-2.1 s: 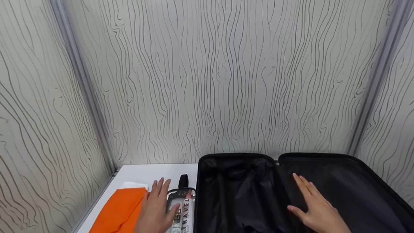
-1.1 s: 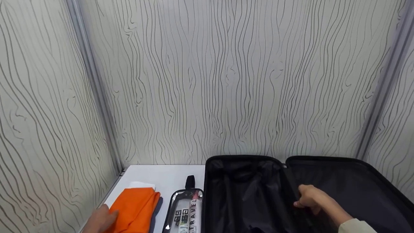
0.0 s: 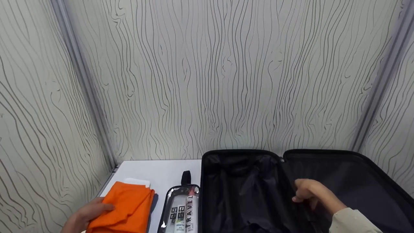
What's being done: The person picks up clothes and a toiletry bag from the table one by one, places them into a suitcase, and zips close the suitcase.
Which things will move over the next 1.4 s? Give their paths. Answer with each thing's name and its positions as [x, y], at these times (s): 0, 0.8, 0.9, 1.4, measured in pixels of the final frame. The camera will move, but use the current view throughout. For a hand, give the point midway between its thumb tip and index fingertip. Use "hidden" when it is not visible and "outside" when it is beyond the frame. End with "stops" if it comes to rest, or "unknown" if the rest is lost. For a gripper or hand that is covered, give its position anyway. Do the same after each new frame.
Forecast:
orange folded garment: [124, 208] [157, 189] [164, 186] [196, 175]
left hand: [121, 210] [156, 179] [161, 176] [190, 165]

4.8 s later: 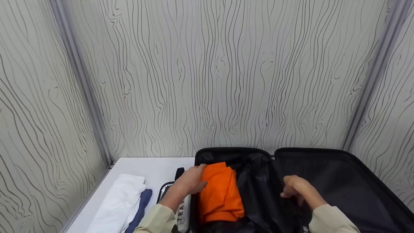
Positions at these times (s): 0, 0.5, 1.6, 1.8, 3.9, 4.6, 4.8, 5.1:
white folded garment: [120, 204] [120, 204] [120, 204] [120, 204] [114, 207] [127, 196] [135, 190] [148, 182]
left hand: [212, 179] [189, 180] [136, 201] [129, 204] [114, 208] [129, 185] [138, 180] [151, 173]

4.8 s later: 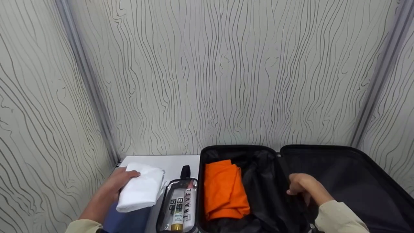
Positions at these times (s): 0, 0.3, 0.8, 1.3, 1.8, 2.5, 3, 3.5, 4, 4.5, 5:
white folded garment: [142, 188] [154, 180] [177, 168] [205, 157] [229, 158] [224, 189] [222, 191] stops
left hand: [144, 178] [157, 171] [179, 160] [205, 149] [228, 152] [225, 191] [216, 191] [219, 192] [234, 209] [230, 198] [207, 188]

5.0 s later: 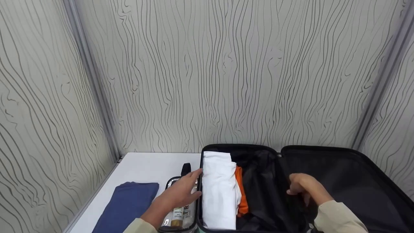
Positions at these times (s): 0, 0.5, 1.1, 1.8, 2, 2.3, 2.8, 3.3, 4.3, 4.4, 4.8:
blue folded garment: [128, 208] [128, 208] [128, 208] [128, 208] [128, 208] [130, 209] [127, 209] [128, 209] [141, 194] [144, 192] [157, 186]
left hand: [207, 186] [180, 189] [150, 197] [116, 217] [118, 221] [120, 222] [119, 223] [123, 213] [135, 192] [138, 190] [149, 183]

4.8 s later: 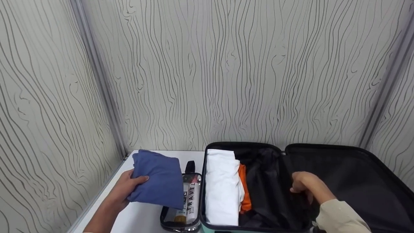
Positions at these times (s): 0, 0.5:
blue folded garment: [158, 179] [179, 174]
left hand: [153, 179] [175, 172]

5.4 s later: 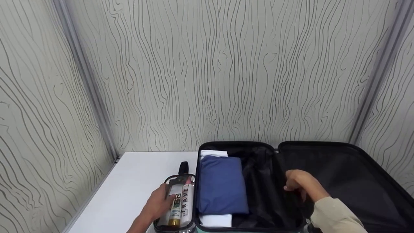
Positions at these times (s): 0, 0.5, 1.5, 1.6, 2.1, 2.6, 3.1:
clear travel toiletry bag: [177, 203] [177, 203] [175, 202] [175, 202] [170, 199] [167, 192] hidden
left hand: [178, 195] [169, 213] [170, 211] [171, 210] [167, 205] [162, 195] unknown

